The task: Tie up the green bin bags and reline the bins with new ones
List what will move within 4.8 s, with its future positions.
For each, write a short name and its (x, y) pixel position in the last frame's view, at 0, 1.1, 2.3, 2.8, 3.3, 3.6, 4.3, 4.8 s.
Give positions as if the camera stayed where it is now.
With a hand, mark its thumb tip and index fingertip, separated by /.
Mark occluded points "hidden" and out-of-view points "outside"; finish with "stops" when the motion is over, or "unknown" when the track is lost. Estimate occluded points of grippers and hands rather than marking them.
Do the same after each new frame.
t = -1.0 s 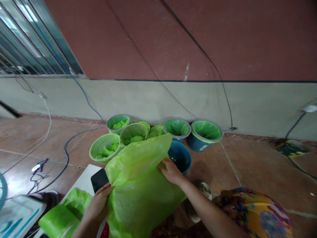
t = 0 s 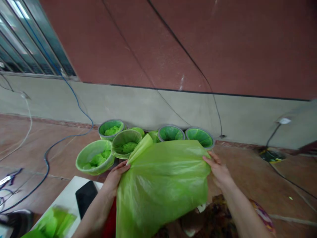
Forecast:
green plastic bin bag: (161, 180) (232, 152) (230, 162) (215, 193) (210, 184) (202, 176) (193, 170) (167, 162)
left hand: (132, 168)/(132, 161) (176, 153)/(178, 145) (162, 129)/(158, 136) (173, 162)/(177, 162) (166, 166)/(165, 158) (163, 161)/(162, 156) unknown
right hand: (203, 156)/(206, 150) (288, 191)/(279, 173) outside unknown

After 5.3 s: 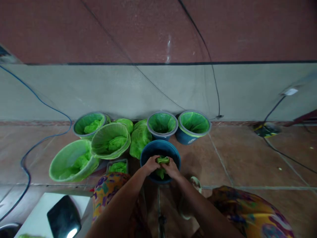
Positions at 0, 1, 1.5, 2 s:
left hand: (161, 169)/(163, 158) (153, 153)/(158, 153) (161, 153)/(153, 150) (144, 153)/(146, 152)
right hand: (162, 163)/(163, 157) (164, 160)/(164, 157) (167, 156)/(168, 157) unknown

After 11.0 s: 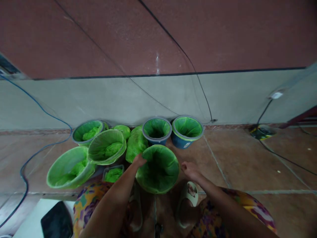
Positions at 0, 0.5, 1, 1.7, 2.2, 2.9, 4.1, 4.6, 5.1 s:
left hand: (148, 157)/(145, 155) (164, 188)/(166, 180) unknown
right hand: (182, 167)/(181, 170) (180, 170)/(176, 170) (177, 183)/(169, 177) (174, 177)/(172, 179) (171, 172)/(169, 176) (171, 186)/(166, 184) (171, 181)/(171, 184) (168, 198)/(163, 197) (169, 182)/(164, 179)

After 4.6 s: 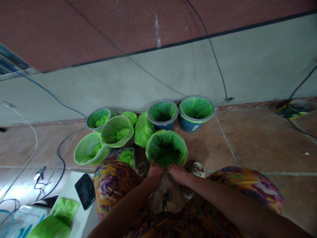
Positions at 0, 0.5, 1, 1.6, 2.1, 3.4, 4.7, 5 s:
green plastic bin bag: (166, 149) (163, 150) (164, 150) (164, 149) (163, 149) (163, 150) (162, 148) (159, 145)
blue plastic bin: (166, 151) (163, 152) (164, 151) (164, 150) (164, 150) (163, 151) (162, 149) (159, 147)
left hand: (161, 172)/(162, 173) (151, 163)/(152, 162) (169, 169)/(167, 171) (166, 172)/(167, 172) (167, 171)/(168, 172) (162, 169)/(160, 170) (156, 168)/(157, 169) (149, 162)/(152, 155)
right hand: (173, 174)/(169, 173) (174, 161)/(169, 159) (176, 166)/(174, 167) (176, 167)/(171, 164) (177, 169)/(172, 170) (176, 163)/(175, 164) (173, 169)/(168, 168) (173, 160)/(167, 159)

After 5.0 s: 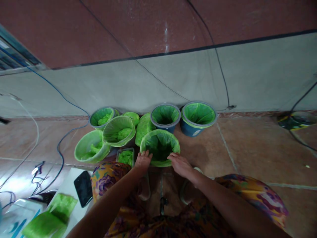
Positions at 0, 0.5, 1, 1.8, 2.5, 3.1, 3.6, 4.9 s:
green plastic bin bag: (160, 147) (160, 148) (159, 148) (160, 147) (163, 154) (163, 153) (166, 151) (166, 154)
blue plastic bin: (160, 149) (160, 149) (159, 149) (160, 149) (163, 155) (163, 154) (166, 152) (166, 155)
left hand: (149, 163)/(153, 157) (156, 166)/(157, 167) (152, 169)/(156, 165) (163, 166)/(164, 166) (153, 169)/(156, 165) (164, 175)/(165, 176) (163, 171)/(164, 170) (149, 142)/(150, 144)

